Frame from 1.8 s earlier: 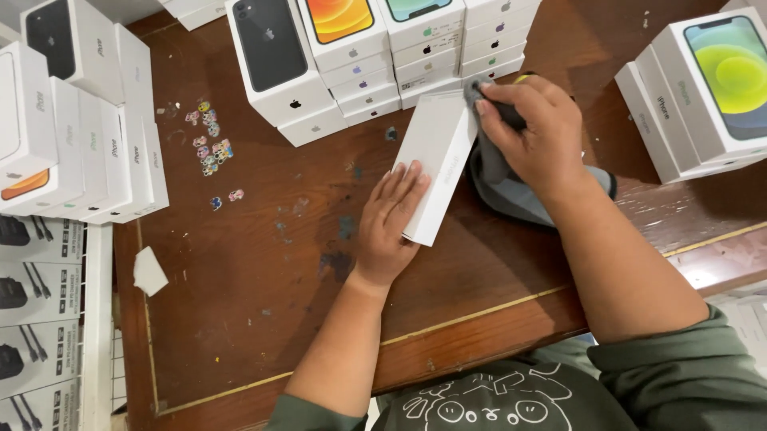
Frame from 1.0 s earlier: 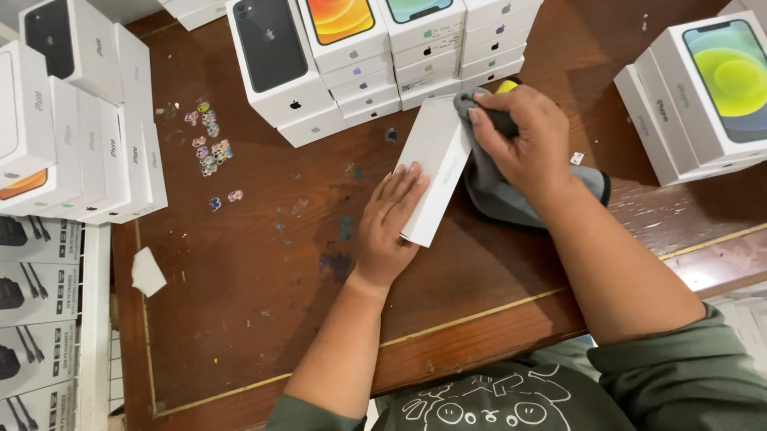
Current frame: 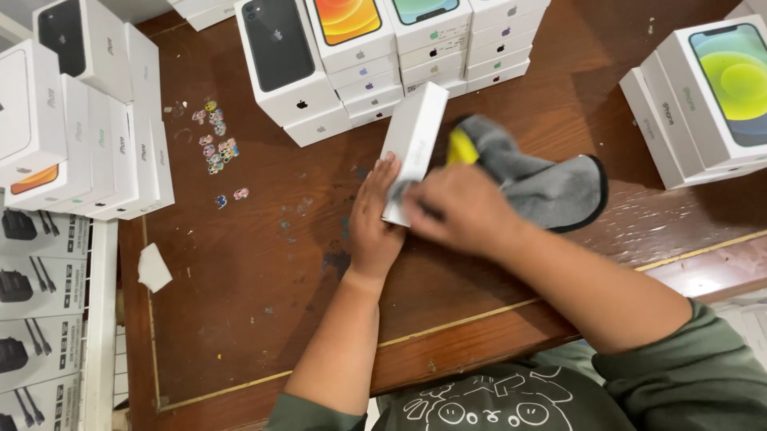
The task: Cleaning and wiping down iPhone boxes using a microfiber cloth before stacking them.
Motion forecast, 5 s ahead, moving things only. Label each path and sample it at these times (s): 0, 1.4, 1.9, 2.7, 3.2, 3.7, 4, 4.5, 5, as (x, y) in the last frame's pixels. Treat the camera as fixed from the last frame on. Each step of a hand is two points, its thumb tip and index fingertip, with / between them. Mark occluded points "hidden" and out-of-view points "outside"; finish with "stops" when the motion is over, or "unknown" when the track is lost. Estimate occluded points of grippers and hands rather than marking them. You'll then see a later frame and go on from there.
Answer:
white iPhone box with red-orange screen picture: (413, 150) (376, 196) (416, 221) (415, 218) (395, 205) (390, 199) (414, 219) (392, 204) (374, 191)
gray and yellow microfiber cloth: (530, 181) (512, 187) (540, 188) (536, 185) (548, 184) (518, 189) (546, 177) (530, 177) (513, 185)
left hand: (406, 200)/(396, 161) (324, 183)/(373, 152) (390, 196)/(426, 193) (385, 192)/(421, 188) (359, 181)/(400, 169) (354, 179)/(388, 163) (388, 190)/(426, 190) (353, 184)/(392, 164) (341, 174)/(380, 153)
right hand: (403, 215)/(409, 205) (419, 229)/(402, 196) (425, 171)/(419, 152) (406, 206)/(413, 200) (425, 193)/(438, 182) (400, 277)/(406, 268) (431, 170)/(432, 162) (419, 230)/(425, 216) (398, 274)/(406, 267)

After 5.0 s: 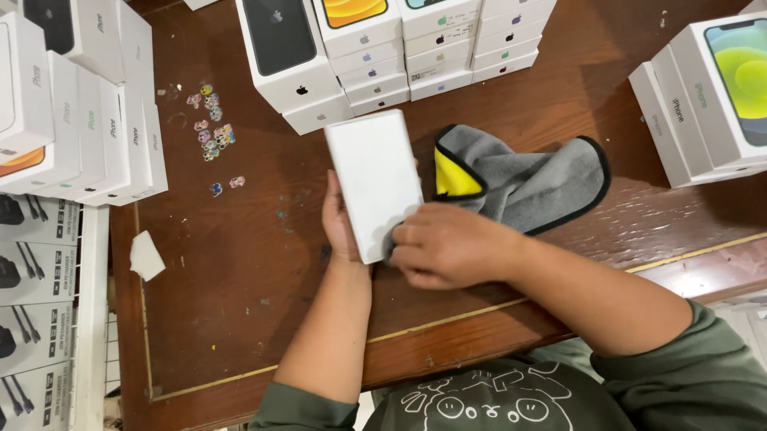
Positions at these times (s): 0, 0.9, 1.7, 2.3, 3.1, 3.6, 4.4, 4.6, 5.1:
white iPhone box with red-orange screen picture: (376, 184) (364, 182) (420, 203) (419, 221) (390, 178) (405, 178) (379, 182) (383, 187) (382, 179)
gray and yellow microfiber cloth: (521, 182) (529, 192) (547, 189) (523, 214) (520, 203) (512, 209) (485, 213) (476, 219) (490, 219)
left hand: (343, 166)/(384, 146) (352, 200)/(367, 147) (388, 197)/(420, 153) (394, 192)/(425, 165) (347, 185)/(379, 169) (373, 183)/(404, 175) (335, 191)/(366, 170) (336, 197)/(370, 171) (356, 177)/(395, 159)
right hand: (399, 270)/(408, 263) (425, 191)/(419, 181) (428, 182)/(429, 168) (456, 142)/(449, 132) (390, 258)/(395, 251) (388, 266)/(387, 256) (418, 290)/(415, 276) (446, 158)/(452, 154) (396, 256)/(393, 250)

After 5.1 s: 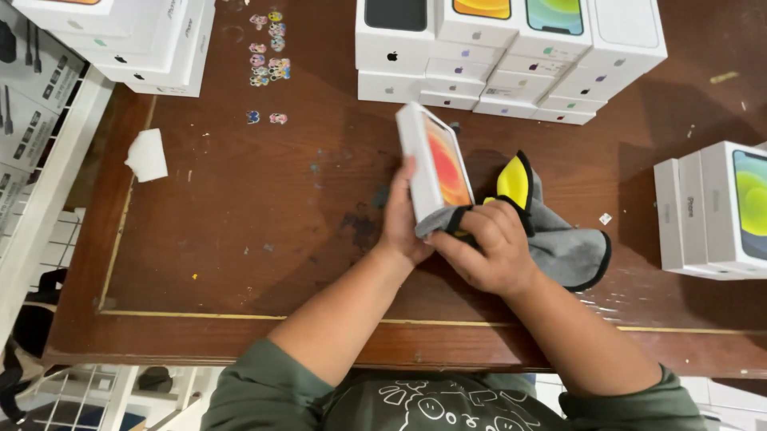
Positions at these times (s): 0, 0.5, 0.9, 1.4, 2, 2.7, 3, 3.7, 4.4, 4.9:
white iPhone box with red-orange screen picture: (435, 168) (487, 197) (497, 233) (450, 186) (441, 179) (477, 209) (475, 202) (465, 209) (457, 177) (466, 206)
gray and yellow microfiber cloth: (545, 236) (569, 250) (553, 235) (523, 245) (562, 244) (554, 237) (583, 238) (594, 234) stops
left hand: (417, 155)/(450, 155) (458, 206)/(472, 144) (506, 270)/(515, 184) (407, 185)/(450, 166) (422, 185)/(451, 175) (443, 221)/(470, 186) (449, 168)/(489, 180) (448, 185)/(471, 195) (417, 159)/(462, 174) (448, 183)/(471, 197)
right hand: (438, 242)/(435, 236) (486, 195)/(488, 188) (565, 145)/(546, 167) (520, 162)/(523, 162) (430, 249)/(437, 261) (600, 141)/(603, 145) (483, 176)/(496, 173) (463, 195)/(467, 202) (432, 226)/(443, 228) (468, 198)/(476, 194)

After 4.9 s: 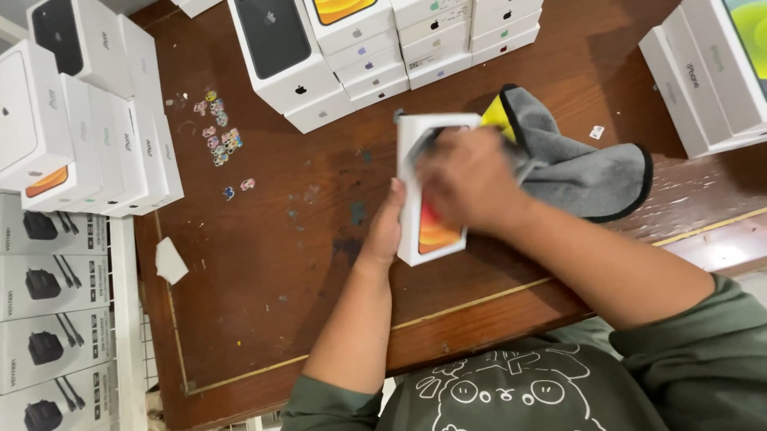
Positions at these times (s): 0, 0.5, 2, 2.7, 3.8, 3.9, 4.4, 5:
white iPhone box with red-orange screen picture: (434, 190) (428, 189) (444, 196) (437, 186) (437, 191) (422, 186) (370, 162) (374, 187)
gray and yellow microfiber cloth: (566, 168) (557, 180) (560, 177) (564, 181) (540, 182) (532, 181) (495, 227) (486, 209)
left hand: (404, 179)/(437, 178) (394, 169)/(438, 172) (414, 182)/(458, 184) (398, 176)/(443, 171) (388, 176)/(437, 170) (367, 173)/(419, 166) (335, 168)/(361, 147) (315, 185)/(362, 133)
right hand: (424, 187)/(431, 179) (431, 158)/(425, 140) (455, 129)/(456, 108) (422, 179)/(431, 168) (487, 83)/(492, 67) (489, 83)/(493, 66) (412, 187)/(399, 179) (390, 291)/(358, 265)

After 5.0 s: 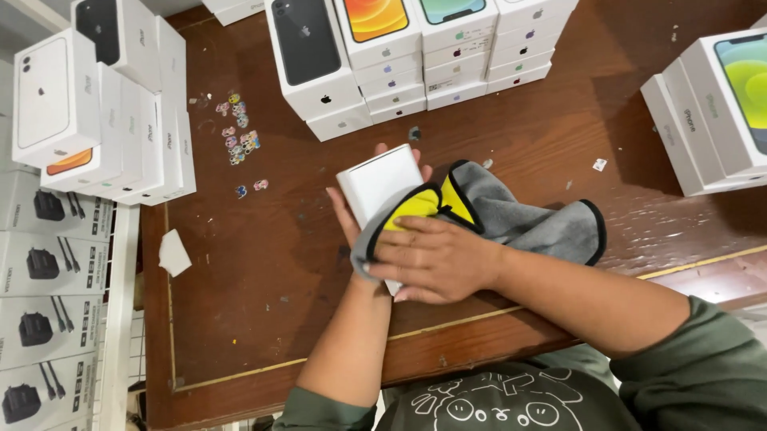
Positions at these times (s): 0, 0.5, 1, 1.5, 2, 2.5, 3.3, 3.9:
white iPhone box with red-orange screen picture: (387, 198) (365, 206) (375, 210) (401, 165) (382, 131) (272, 10) (300, 26) (302, 45)
gray and yellow microfiber cloth: (497, 224) (495, 222) (492, 230) (476, 227) stops
left hand: (329, 191)/(378, 147) (325, 187)/(379, 156) (321, 183)/(366, 150) (333, 189)/(319, 159) (421, 212)/(337, 148) (276, 90)/(239, 59) (300, 97)/(280, 80) (320, 110)/(252, 93)
right hand: (396, 298)/(368, 270) (404, 274)/(371, 261) (436, 189)/(429, 180) (433, 194)/(439, 142) (410, 215)/(394, 152) (288, 94)/(279, 28) (318, 91)/(309, 42) (350, 114)/(336, 72)

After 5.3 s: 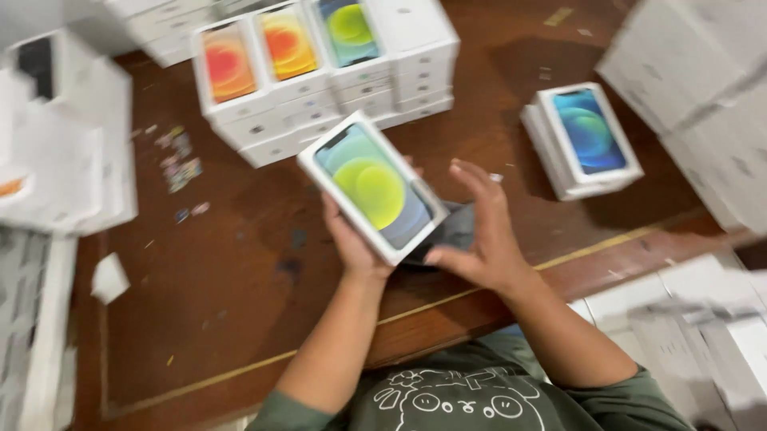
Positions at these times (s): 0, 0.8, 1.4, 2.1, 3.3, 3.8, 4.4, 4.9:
gray and yellow microfiber cloth: (446, 235) (468, 169) (421, 199) (428, 204) (431, 193) (440, 190) (441, 187) (439, 195)
white iPhone box with green screen picture: (372, 188) (329, 200) (355, 197) (360, 205) (318, 191) (331, 194) (343, 197) (359, 206)
left hand: (324, 187)/(383, 157) (287, 194)/(346, 176) (320, 184)/(360, 179) (337, 184)/(373, 186) (285, 177)/(326, 169) (298, 176)/(331, 174) (308, 179)/(352, 175) (333, 188)/(368, 190)
right hand: (421, 266)/(455, 168) (482, 84)/(488, 77) (376, 171)/(387, 164) (379, 174)/(387, 156) (367, 241)/(368, 236) (372, 239)/(369, 234) (369, 230)/(368, 224) (386, 167)/(391, 159)

